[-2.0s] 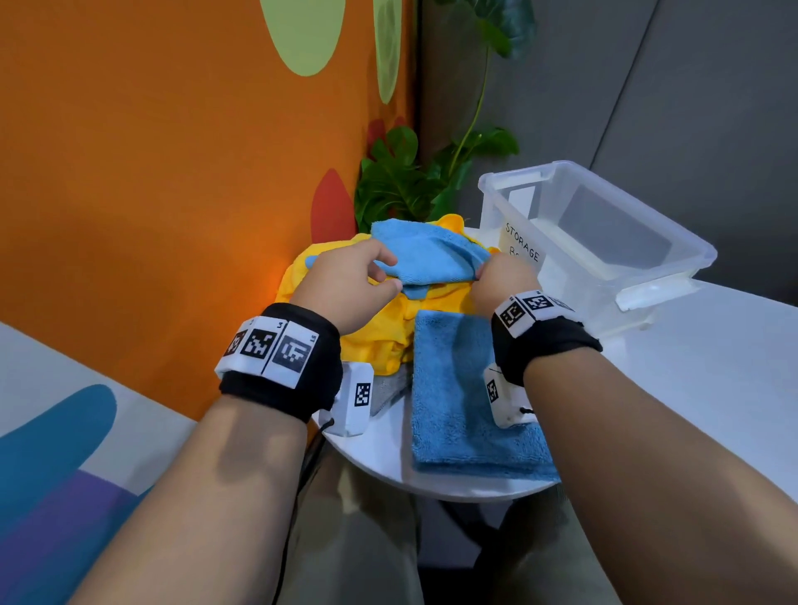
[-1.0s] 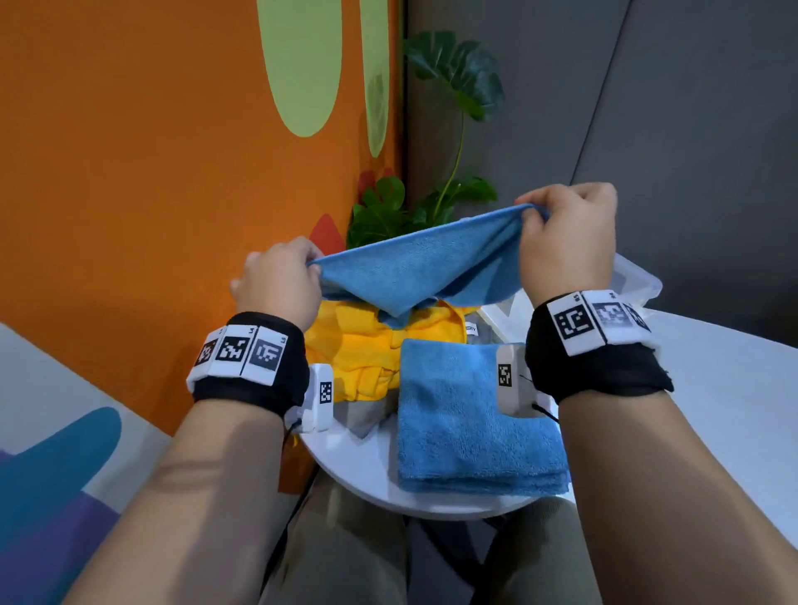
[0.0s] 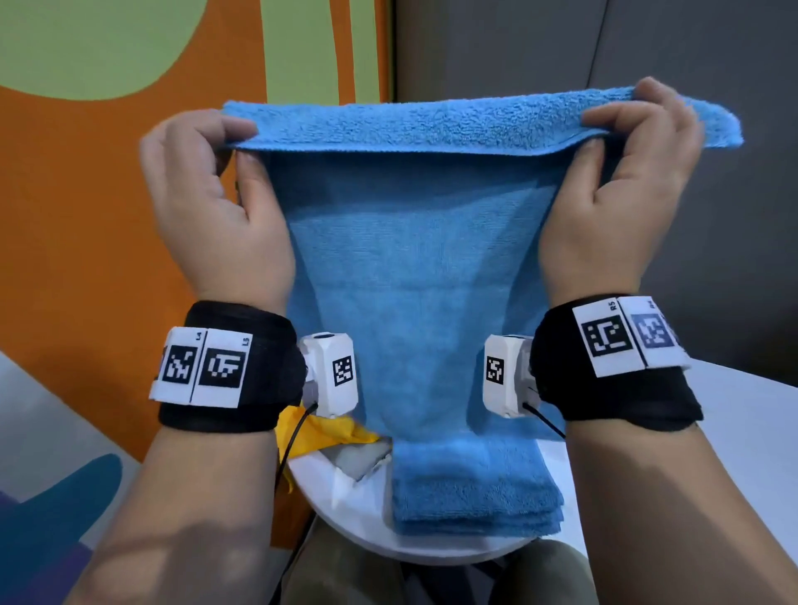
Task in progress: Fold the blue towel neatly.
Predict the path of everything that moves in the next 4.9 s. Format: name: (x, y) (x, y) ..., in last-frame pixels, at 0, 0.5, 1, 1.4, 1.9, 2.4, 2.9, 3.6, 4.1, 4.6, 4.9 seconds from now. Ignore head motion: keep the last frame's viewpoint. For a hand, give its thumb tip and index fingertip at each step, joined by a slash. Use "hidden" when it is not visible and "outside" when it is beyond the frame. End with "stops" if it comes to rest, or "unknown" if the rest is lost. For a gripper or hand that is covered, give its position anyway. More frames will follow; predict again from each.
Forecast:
blue towel: (418, 268) (411, 387) (413, 430) (417, 451) (425, 448) (423, 422) (423, 419) (425, 386) (457, 331) (429, 357) (426, 377)
left hand: (235, 166)/(244, 128) (264, 255)/(266, 251) (346, 318)/(345, 311) (397, 326)/(396, 311) (383, 318)/(390, 308) (396, 294)/(384, 306) (394, 298)/(390, 293) (338, 273)/(353, 261) (405, 262)/(404, 251) (335, 275)/(338, 276) (393, 286)/(393, 264)
right hand: (604, 154)/(589, 125) (537, 248)/(527, 242) (461, 313)/(464, 329) (400, 329)/(410, 333) (411, 325)/(401, 321) (430, 273)/(406, 273) (427, 270)/(403, 267) (515, 255)/(492, 248) (543, 213)/(524, 194) (477, 231)/(474, 218) (420, 271)/(422, 265)

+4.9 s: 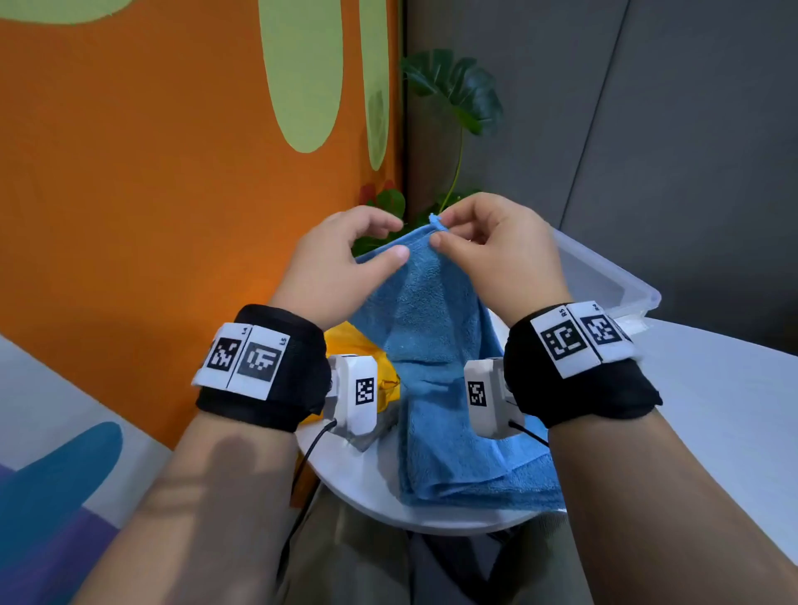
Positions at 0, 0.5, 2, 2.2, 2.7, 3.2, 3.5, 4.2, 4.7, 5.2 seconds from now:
blue towel: (436, 349) (431, 347) (370, 297) (369, 301) (370, 300) (387, 318) (405, 358) (424, 352) (438, 329) (460, 338)
left hand: (402, 249)/(402, 224) (386, 228)/(397, 229) (170, 213)/(177, 208) (168, 225)/(171, 219) (176, 242)/(181, 237) (222, 265)/(243, 274) (327, 259)/(334, 266) (396, 261)/(419, 266) (396, 291)/(378, 298) (410, 307)/(412, 309)
right hand: (432, 233)/(435, 226) (429, 263)/(442, 253) (523, 264)/(526, 283) (532, 241)/(547, 262) (535, 226)/(545, 247) (538, 240)/(548, 269) (473, 251)/(475, 287) (406, 272)/(412, 258) (478, 278)/(440, 245) (520, 292)/(499, 278)

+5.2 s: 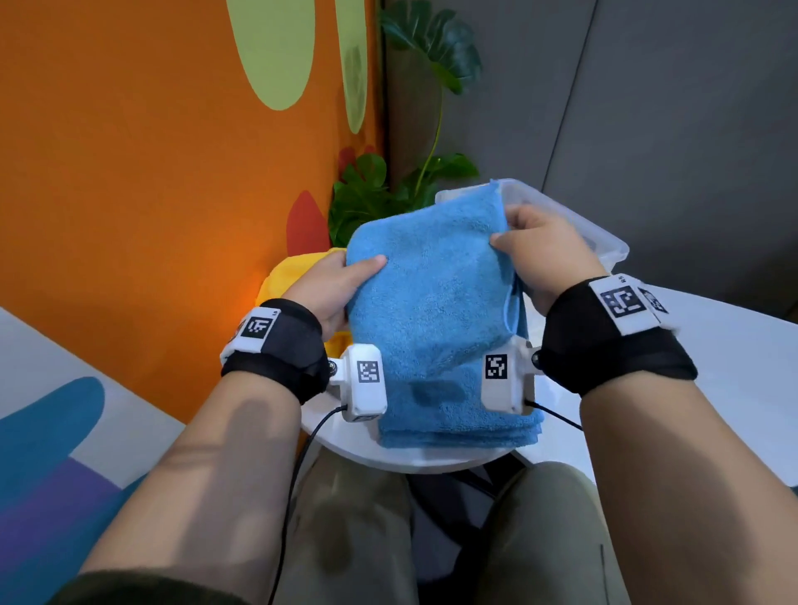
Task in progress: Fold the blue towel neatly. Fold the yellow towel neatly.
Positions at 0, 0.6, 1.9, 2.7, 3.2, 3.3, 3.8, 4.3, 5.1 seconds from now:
blue towel: (434, 289) (430, 356) (448, 362) (435, 360) (403, 356) stops
yellow towel: (299, 272) (299, 272) (299, 272) (299, 272) (299, 272) (299, 272) (342, 275) (328, 258) (335, 211)
left hand: (384, 259)/(387, 263) (395, 381)/(385, 356) (394, 354)/(369, 307) (401, 424)/(413, 334) (368, 312)/(357, 280) (362, 314)/(348, 287) (324, 248)/(325, 235) (277, 215)/(312, 202) (171, 136)/(182, 146)
right hand: (489, 240)/(468, 226) (464, 369)/(491, 365) (506, 344)/(530, 346) (430, 418)/(455, 329) (410, 350)/(429, 312) (401, 342)/(420, 310) (366, 275)/(380, 245) (406, 241)/(400, 255) (493, 137)/(464, 127)

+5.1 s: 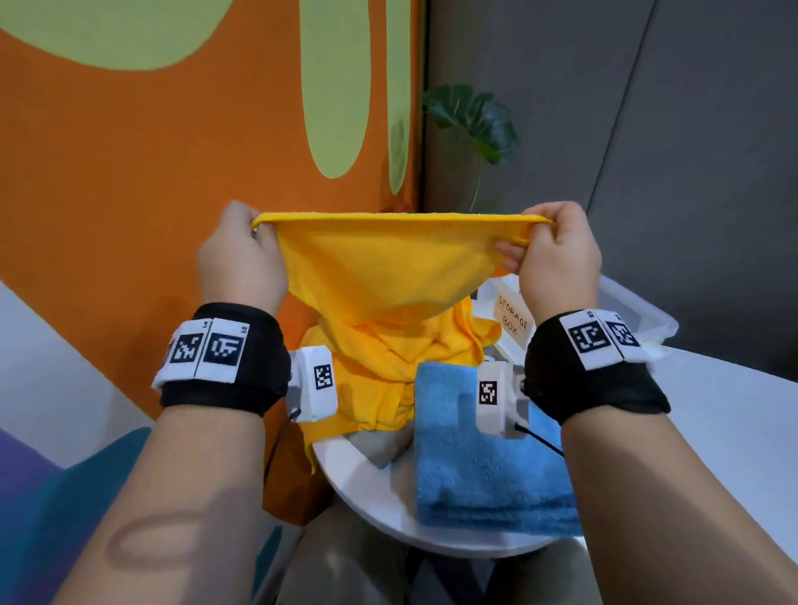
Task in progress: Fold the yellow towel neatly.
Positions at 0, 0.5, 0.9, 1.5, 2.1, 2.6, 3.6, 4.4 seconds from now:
yellow towel: (397, 287) (415, 232) (424, 349) (429, 411) (431, 429) (437, 424) (454, 403) (441, 380)
left hand: (256, 216)/(262, 223) (236, 93)/(238, 106) (271, 169)/(271, 176) (348, 286)/(330, 294) (411, 311)/(420, 296) (404, 306)/(424, 293) (454, 346)/(445, 309) (386, 280)/(378, 274)
right hand: (549, 225)/(521, 215) (632, 127)/(611, 99) (597, 179)/(581, 166) (522, 286)/(510, 285) (426, 304)/(428, 304) (444, 299)/(418, 296) (492, 256)/(465, 245) (533, 258)/(503, 240)

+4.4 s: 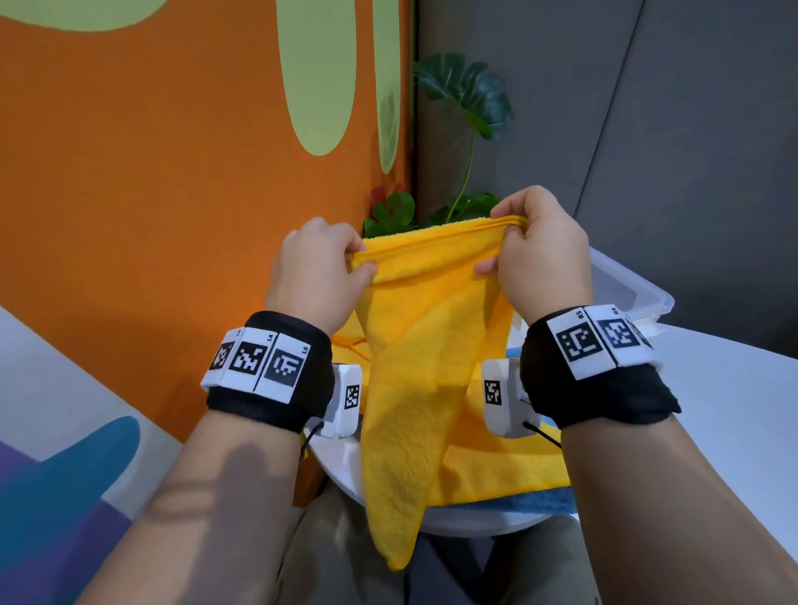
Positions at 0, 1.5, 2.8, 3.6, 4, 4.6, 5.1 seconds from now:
yellow towel: (430, 362) (438, 365) (432, 361) (423, 373) (422, 374) (414, 372) (376, 330)
left hand: (372, 259)/(363, 253) (394, 289)/(405, 276) (333, 257)/(362, 255) (414, 263)/(422, 242) (418, 254)/(406, 261) (383, 223)/(392, 222) (229, 190)/(231, 181)
right hand: (524, 232)/(493, 214) (501, 222)/(470, 208) (516, 228)/(487, 215) (425, 254)/(439, 245) (417, 242)/(422, 247) (414, 291)/(427, 297) (427, 306)/(442, 316)

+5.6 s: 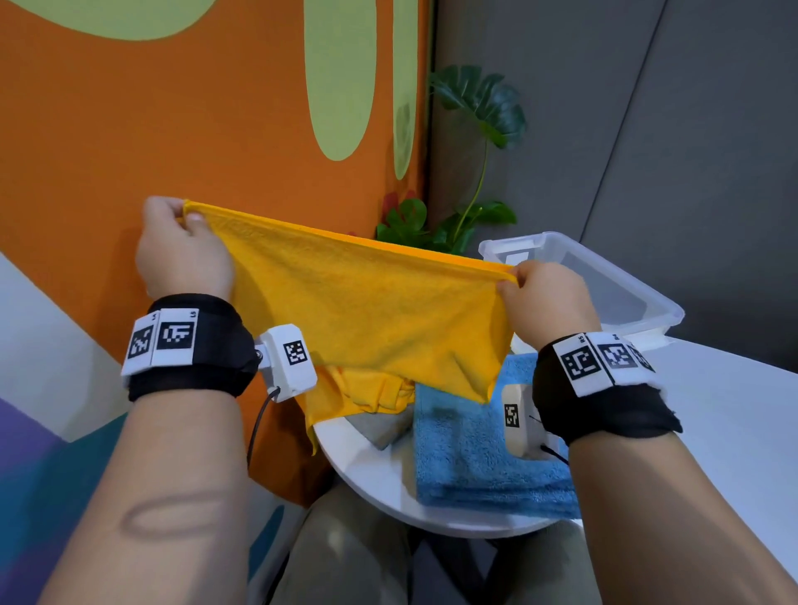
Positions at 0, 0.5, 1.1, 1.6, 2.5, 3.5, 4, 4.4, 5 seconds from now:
yellow towel: (368, 309) (367, 302) (372, 286) (397, 304) (426, 341) (428, 338) (454, 339) (472, 345) (474, 399)
left hand: (182, 210)/(180, 204) (163, 206)/(167, 199) (166, 208)/(172, 198) (199, 216)/(205, 209) (387, 259)/(382, 263) (416, 293)/(409, 239) (396, 302)/(385, 292) (411, 281)/(399, 256) (430, 377)/(405, 376)
right hand: (510, 275)/(506, 287) (522, 252)/(523, 270) (557, 226)/(563, 214) (607, 237)/(596, 229) (471, 259)/(468, 269) (447, 282)/(416, 251) (514, 274)/(502, 271) (534, 293)/(515, 273) (512, 384)/(542, 388)

